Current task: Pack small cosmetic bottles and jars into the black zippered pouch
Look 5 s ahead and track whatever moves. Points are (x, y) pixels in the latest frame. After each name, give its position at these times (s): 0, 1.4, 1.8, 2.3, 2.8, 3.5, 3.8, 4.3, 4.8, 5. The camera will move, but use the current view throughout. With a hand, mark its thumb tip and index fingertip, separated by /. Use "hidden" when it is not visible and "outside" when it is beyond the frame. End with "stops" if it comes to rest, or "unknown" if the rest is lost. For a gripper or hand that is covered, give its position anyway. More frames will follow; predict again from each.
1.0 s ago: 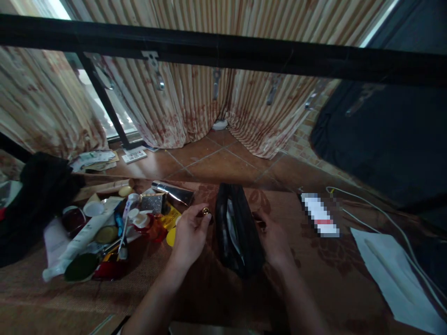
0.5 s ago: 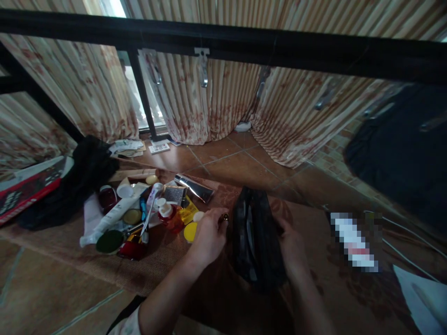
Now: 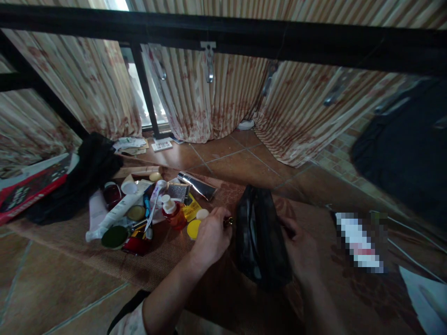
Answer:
small dark bottle with gold cap: (228, 221) (221, 216) (223, 216) (225, 216) (229, 214) (228, 214) (228, 213) (228, 213) (223, 212) (222, 211)
left hand: (226, 227)/(232, 222) (216, 196)/(233, 210) (214, 197)/(235, 207) (217, 200)/(234, 206) (230, 213)/(230, 209) (233, 209)/(229, 211) (234, 209)/(230, 212) (232, 209)/(229, 212) (232, 210)/(229, 213) (232, 215)/(230, 216)
right hand: (279, 224)/(275, 218) (286, 223)/(284, 220) (286, 224)/(282, 222) (285, 224)/(282, 222) (285, 224)/(281, 222) stops

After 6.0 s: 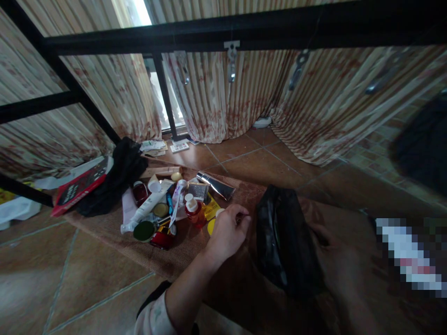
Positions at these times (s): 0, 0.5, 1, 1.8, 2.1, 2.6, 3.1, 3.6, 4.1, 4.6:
small round cream-colored jar: (219, 213) (223, 214) (227, 216) (227, 213) (231, 196) (251, 203) (232, 201) (237, 206) (259, 208) (270, 214)
left hand: (247, 218)/(250, 217) (241, 211)/(239, 206) (227, 207)/(234, 206) (223, 218)/(227, 212) (233, 200)/(227, 186) (244, 206)/(249, 188) (238, 206)/(234, 191) (245, 212)/(235, 190) (261, 222)/(254, 197) (270, 225)/(262, 202)
right hand: (307, 229)/(302, 228) (306, 229)/(300, 228) (305, 227)/(298, 226) (306, 228)/(297, 225) (306, 226)/(297, 226) (306, 227)/(296, 224) (305, 233)/(300, 230) (303, 234)/(297, 228) (305, 227)/(293, 223) (313, 228)/(301, 223)

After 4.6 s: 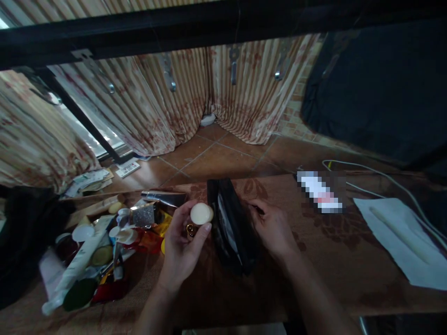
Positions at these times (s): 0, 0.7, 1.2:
small round cream-colored jar: (201, 215) (178, 212) (179, 218)
left hand: (209, 224)/(197, 205) (187, 215)/(177, 203) (185, 219)/(178, 209)

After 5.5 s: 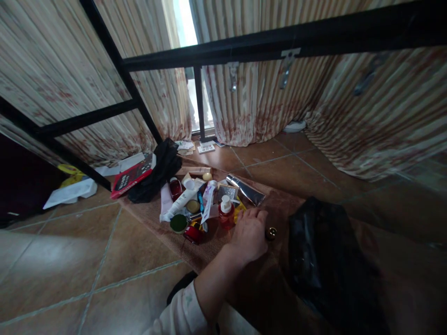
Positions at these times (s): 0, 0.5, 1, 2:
left hand: (261, 238)/(268, 215) (261, 235)/(269, 214) (257, 221)/(270, 202) (273, 235)/(285, 223)

